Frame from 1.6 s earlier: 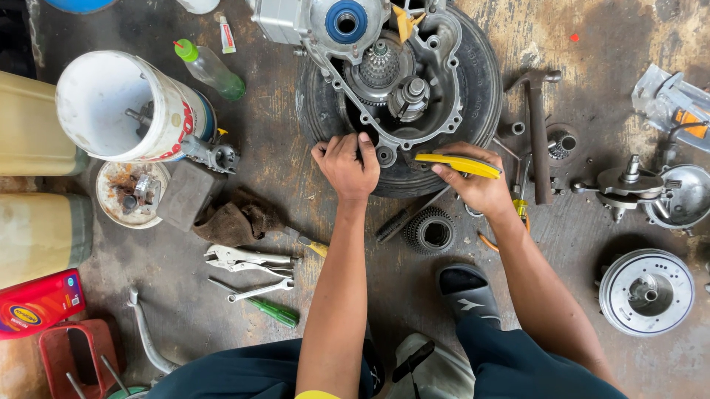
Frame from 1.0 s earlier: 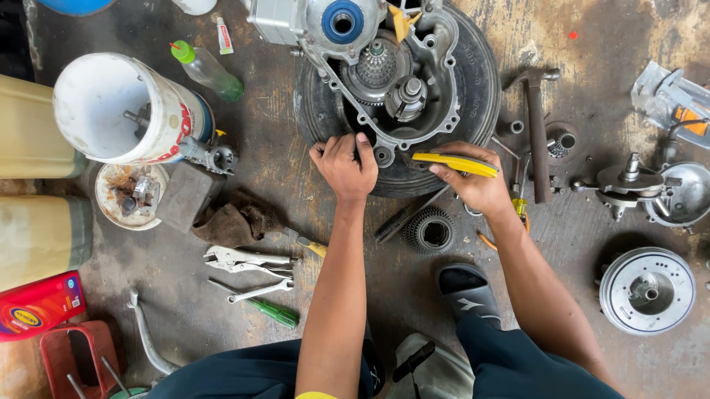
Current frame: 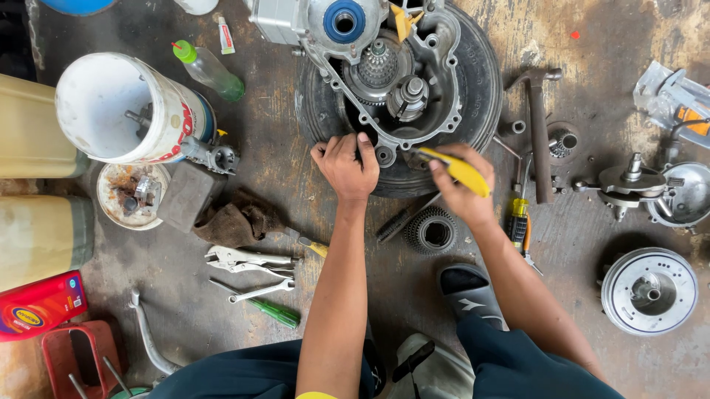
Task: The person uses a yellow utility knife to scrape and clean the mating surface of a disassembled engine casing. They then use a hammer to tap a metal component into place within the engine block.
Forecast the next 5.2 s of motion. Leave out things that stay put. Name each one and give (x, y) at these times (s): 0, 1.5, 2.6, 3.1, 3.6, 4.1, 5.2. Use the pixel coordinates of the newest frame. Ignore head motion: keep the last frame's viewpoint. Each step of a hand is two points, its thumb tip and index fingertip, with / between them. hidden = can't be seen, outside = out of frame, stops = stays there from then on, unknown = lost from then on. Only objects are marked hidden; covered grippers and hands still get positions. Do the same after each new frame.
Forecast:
yellow utility knife: (457, 170) (481, 157) (450, 137) (444, 139) (438, 142) (446, 175) (411, 199)
right hand: (432, 162)/(437, 152) (455, 158)/(464, 145) (445, 144)/(454, 138) (441, 146)/(453, 141) (438, 149)/(444, 142) (444, 186)/(449, 166) (413, 190)/(406, 166)

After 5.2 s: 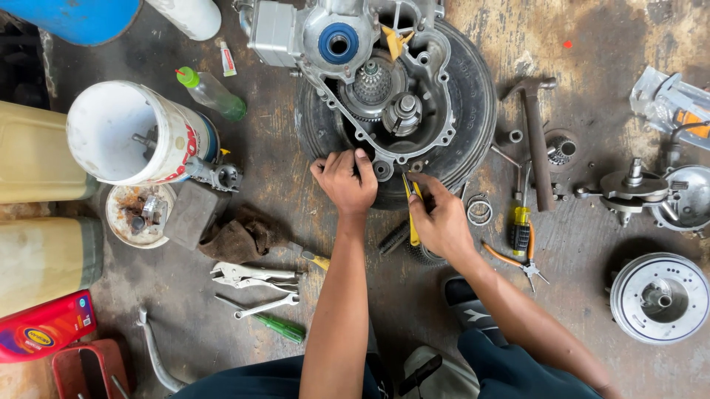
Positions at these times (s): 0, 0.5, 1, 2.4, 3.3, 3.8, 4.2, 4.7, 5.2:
yellow utility knife: (414, 211) (417, 217) (420, 227) (399, 209) (399, 210) (399, 210) (402, 213) (400, 212) (418, 219)
right hand: (415, 201)/(408, 177) (418, 205)/(412, 187) (424, 215)/(419, 195) (406, 192)/(398, 180) (406, 192)/(399, 180) (407, 192)/(399, 180) (409, 197)/(401, 187) (407, 196)/(399, 185) (420, 206)/(416, 188)

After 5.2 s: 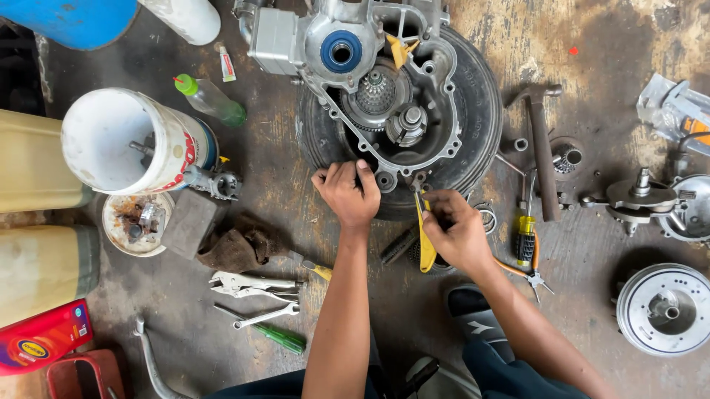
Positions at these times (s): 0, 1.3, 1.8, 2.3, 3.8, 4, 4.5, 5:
yellow utility knife: (425, 232) (406, 226) (404, 227) (404, 229) (416, 231) (419, 231) (469, 218) (465, 199)
right hand: (426, 218)/(422, 200) (413, 205)/(412, 202) (413, 208)/(411, 204) (409, 208)/(410, 205) (416, 212)/(416, 206) (418, 211)/(418, 206) (474, 205)/(472, 189) (453, 208)/(461, 186)

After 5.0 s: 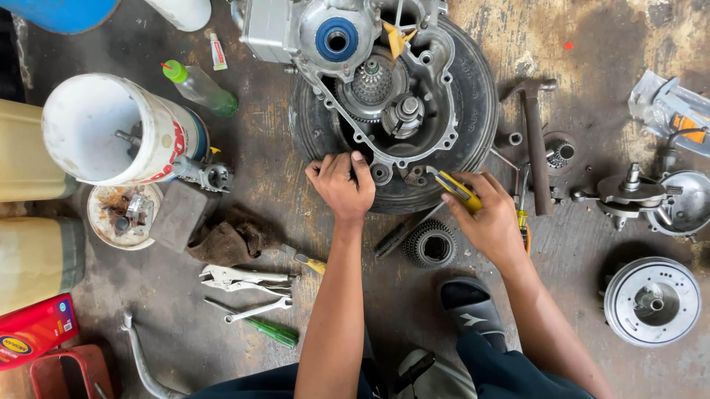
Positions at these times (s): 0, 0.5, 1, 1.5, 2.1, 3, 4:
yellow utility knife: (456, 190) (448, 175) (440, 178) (429, 164) stops
right hand: (444, 199)/(452, 176) (448, 180)/(440, 171) (435, 188)/(434, 168) (432, 165)/(427, 163) (439, 164)/(424, 164) (443, 168)/(424, 162) (443, 170)/(423, 158)

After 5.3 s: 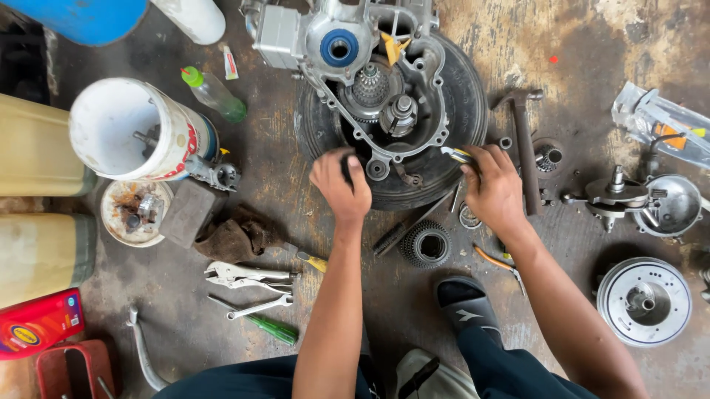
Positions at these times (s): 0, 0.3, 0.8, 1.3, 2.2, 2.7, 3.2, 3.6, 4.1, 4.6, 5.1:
yellow utility knife: (464, 158) (473, 175) (464, 185) (427, 213) (437, 225) (425, 216) (411, 217) (412, 215) (408, 214) (409, 212) (491, 214)
left hand: (354, 156)/(356, 152) (401, 198)/(394, 179) (420, 198)/(393, 175) (384, 192)/(357, 175) (392, 183)/(366, 163) (387, 186)/(366, 165) (385, 185)/(364, 164) (384, 185)/(364, 164) (385, 185)/(365, 164) (383, 186)/(363, 166) (427, 201)/(397, 179)
right hand: (462, 164)/(463, 148) (469, 183)/(473, 168) (455, 193)/(467, 179) (452, 213)/(440, 192) (421, 200)/(424, 189) (410, 201)/(420, 187) (399, 198)/(409, 196) (401, 198)/(410, 193) (397, 197)/(406, 191) (392, 197)/(403, 189) (471, 192)/(484, 196)

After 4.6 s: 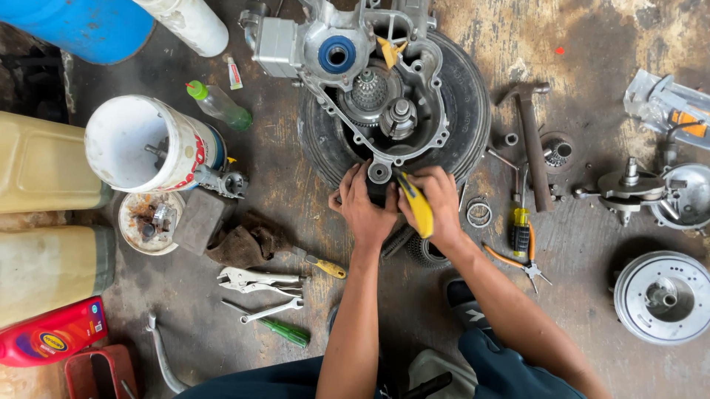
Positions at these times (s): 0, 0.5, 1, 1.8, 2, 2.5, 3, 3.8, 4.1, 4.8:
yellow utility knife: (416, 204) (500, 203) (456, 175) (450, 171) (451, 167) (455, 163) (453, 166) (451, 183) (460, 181) (440, 198)
left hand: (391, 180)/(370, 161) (435, 193)/(404, 172) (430, 192)/(400, 168) (432, 192)/(401, 169) (433, 192)/(402, 169) (432, 191)/(401, 170) (434, 191)/(404, 169) (431, 199)/(405, 170) (430, 201)/(406, 171) (425, 194)/(395, 182)
right hand: (399, 190)/(409, 181) (479, 182)/(492, 186) (433, 176)/(440, 160) (433, 174)/(435, 157) (436, 174)/(438, 156) (438, 171)/(437, 151) (437, 175)/(440, 154) (434, 184)/(443, 171) (443, 179)/(454, 167) (423, 194)/(440, 187)

